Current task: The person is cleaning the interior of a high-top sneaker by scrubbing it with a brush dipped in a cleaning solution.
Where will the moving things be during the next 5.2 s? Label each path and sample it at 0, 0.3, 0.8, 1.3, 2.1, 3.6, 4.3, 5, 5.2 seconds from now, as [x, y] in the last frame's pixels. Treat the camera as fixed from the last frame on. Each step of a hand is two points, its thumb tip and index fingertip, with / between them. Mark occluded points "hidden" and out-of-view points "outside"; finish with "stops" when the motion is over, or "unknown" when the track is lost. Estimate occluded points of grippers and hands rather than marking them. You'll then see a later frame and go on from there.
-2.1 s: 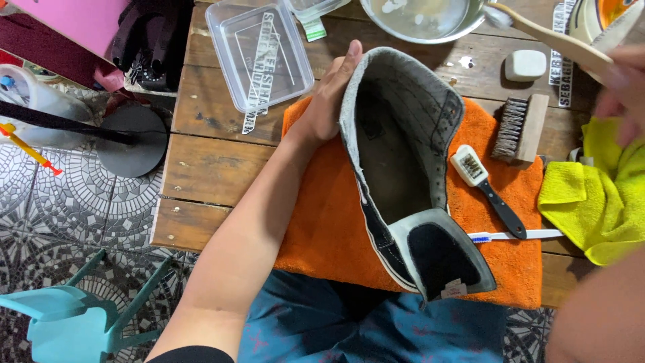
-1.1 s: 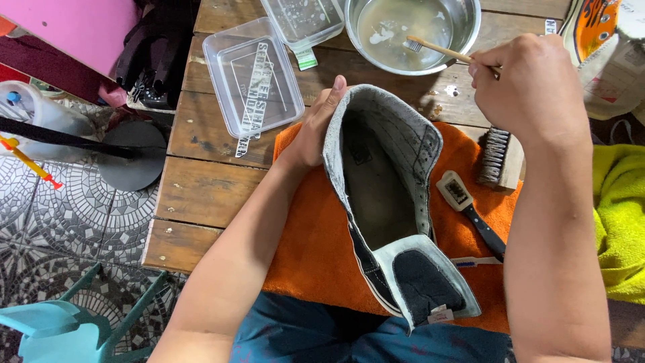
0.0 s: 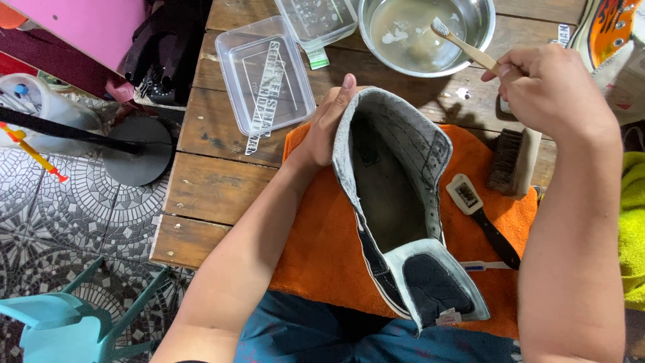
wooden toothbrush: [476, 53] [476, 58] [369, 14] [339, 28] [325, 20] [346, 30] [361, 29] [328, 30] [325, 29]
black high-top sneaker: [401, 210] [393, 213] [392, 215] [380, 217] stops
left hand: [350, 76]/[349, 124] [339, 74]/[342, 127] [350, 110]/[345, 75] [342, 76]/[347, 121] [342, 78]/[350, 121] [345, 77]/[354, 122] [348, 85]/[338, 113] [346, 81]/[341, 119] [347, 80]/[336, 117]
right hand: [506, 69]/[488, 88] [512, 72]/[493, 86] [400, 29]/[392, 27] [361, 32]/[381, 53] [375, 36]/[371, 43] [376, 37]/[367, 41] [388, 31]/[402, 54] [348, 41]/[358, 47] [363, 37]/[361, 50]

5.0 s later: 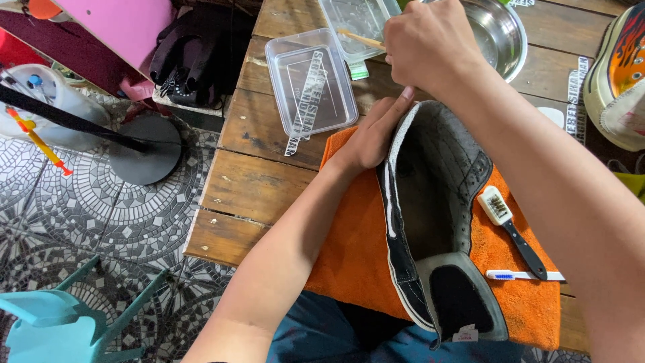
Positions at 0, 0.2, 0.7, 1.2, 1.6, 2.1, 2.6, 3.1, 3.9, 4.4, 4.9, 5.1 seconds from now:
wooden toothbrush: [377, 44] [375, 43] [385, 45] [423, 48] [420, 45] [492, 41] [538, 64] [522, 68] [516, 68] [576, 43] [561, 54] [555, 58]
left hand: [411, 89]/[396, 125] [412, 89]/[392, 123] [412, 89]/[447, 109] [410, 92]/[390, 121] [402, 125]/[406, 88] [405, 115]/[414, 82] [416, 87]/[398, 129] [404, 91]/[422, 120] [399, 90]/[402, 126] [402, 105]/[436, 107] [397, 96]/[404, 129] [411, 92]/[396, 134]
right hand: [395, 56]/[404, 61] [411, 53]/[407, 65] [412, 52]/[414, 57] [434, 45]/[442, 61] [431, 45]/[440, 67] [518, 44]/[509, 50] [568, 64]/[552, 73] [544, 78]/[540, 67] [541, 78]/[531, 66] [601, 63]/[605, 45] [584, 60]/[584, 62] [576, 62]/[577, 65]

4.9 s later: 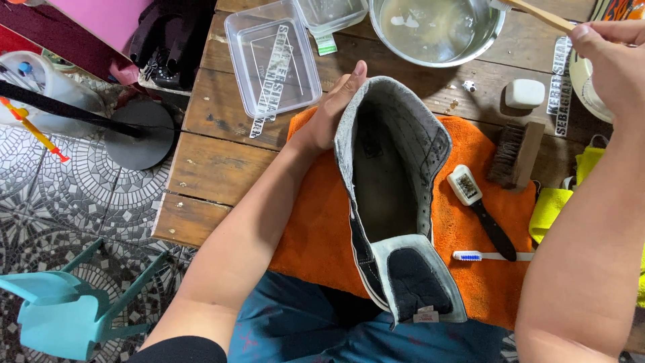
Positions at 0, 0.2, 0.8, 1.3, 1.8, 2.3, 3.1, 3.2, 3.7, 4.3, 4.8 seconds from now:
wooden toothbrush: [549, 18] [542, 23] [542, 133] [386, 168] [373, 167] [374, 167] [379, 167] [397, 160] [381, 166] [381, 166] [396, 155]
left hand: [355, 69]/[368, 105] [358, 64]/[352, 110] [352, 63]/[350, 116] [354, 76]/[373, 49] [358, 66]/[355, 113] [363, 99]/[362, 61] [356, 70]/[371, 103] [365, 72]/[353, 119] [361, 70]/[353, 111] [360, 67]/[362, 101] [365, 68]/[355, 113]
right hand: [573, 24]/[574, 26] [565, 26]/[566, 30] [568, 175]/[555, 164] [398, 187]/[405, 208] [385, 196]/[387, 212] [393, 198]/[387, 218] [394, 195]/[389, 202] [409, 187]/[411, 202] [398, 197]/[385, 194] [400, 195]/[396, 210] [410, 181]/[404, 190]

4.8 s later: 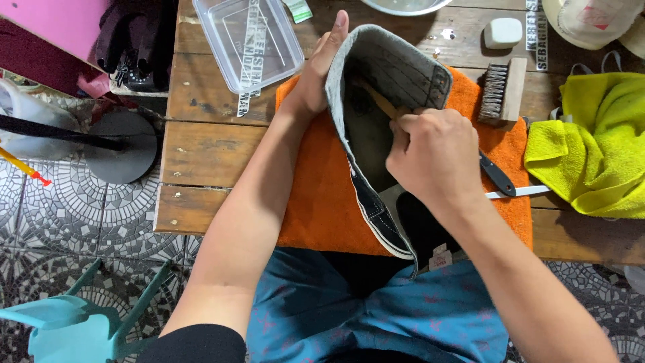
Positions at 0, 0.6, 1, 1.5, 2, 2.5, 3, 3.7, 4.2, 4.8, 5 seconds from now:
wooden toothbrush: [386, 106] [374, 116] [371, 120] [375, 113] [376, 142] [375, 114] [374, 136] [376, 140] [375, 109] [386, 120] [380, 122]
left hand: [343, 14]/[339, 68] [334, 16]/[361, 40] [335, 11]/[350, 49] [336, 17]/[356, 48] [334, 19]/[346, 51] [337, 42]/[341, 7] [346, 61]/[337, 21] [340, 43]/[346, 7] [339, 44]/[336, 32] [331, 25]/[338, 67] [321, 19]/[337, 70]
right hand: [404, 130]/[399, 141] [402, 146]/[400, 156] [396, 151]/[396, 160] [396, 133]/[395, 147] [409, 165]/[410, 179] [402, 149]/[401, 152] [405, 175]/[404, 180] [415, 177]/[409, 182] [402, 152]/[402, 164] [415, 157]/[410, 179] [402, 160]/[399, 172]

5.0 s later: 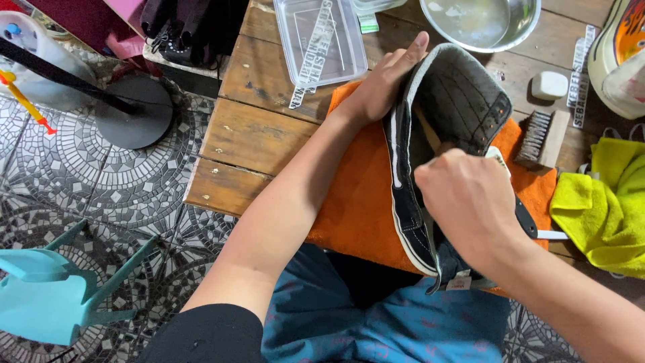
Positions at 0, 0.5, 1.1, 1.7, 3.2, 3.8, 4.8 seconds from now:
wooden toothbrush: [433, 141] [444, 157] [443, 181] [438, 163] [443, 200] [437, 164] [432, 156]
left hand: [425, 35]/[415, 85] [423, 37]/[405, 73] [422, 41]/[415, 59] [425, 39]/[410, 77] [413, 63]/[423, 31] [412, 77]/[417, 38] [412, 77]/[417, 38]
right hand: [449, 181]/[442, 192] [470, 192]/[469, 202] [470, 229]/[467, 236] [459, 206]/[456, 208] [469, 250]/[463, 258] [461, 211]/[451, 211] [458, 199]/[450, 203]

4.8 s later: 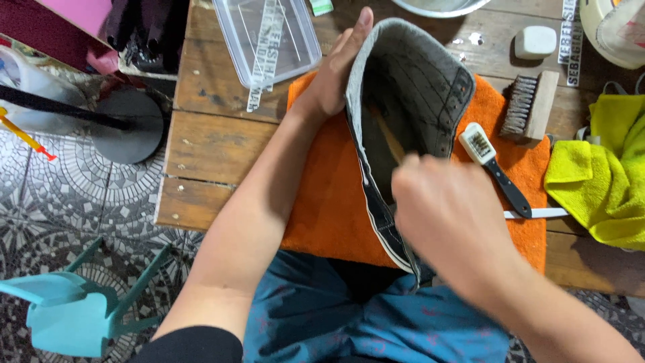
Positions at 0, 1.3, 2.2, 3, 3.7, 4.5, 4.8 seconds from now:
wooden toothbrush: [395, 147] [383, 136] [387, 130] [391, 138] [384, 122] [387, 135] [387, 133]
left hand: [368, 60]/[362, 16] outside/[390, 61] [368, 1]/[360, 62] [364, 7]/[365, 60] [367, 6]/[356, 61] [355, 44]/[367, 9] [362, 12]/[357, 64]
right hand: [427, 193]/[420, 197] [407, 170]/[403, 186] [405, 171]/[398, 190] [413, 181]/[405, 201] [403, 165]/[394, 182] [408, 175]/[403, 192] [404, 166]/[399, 187]

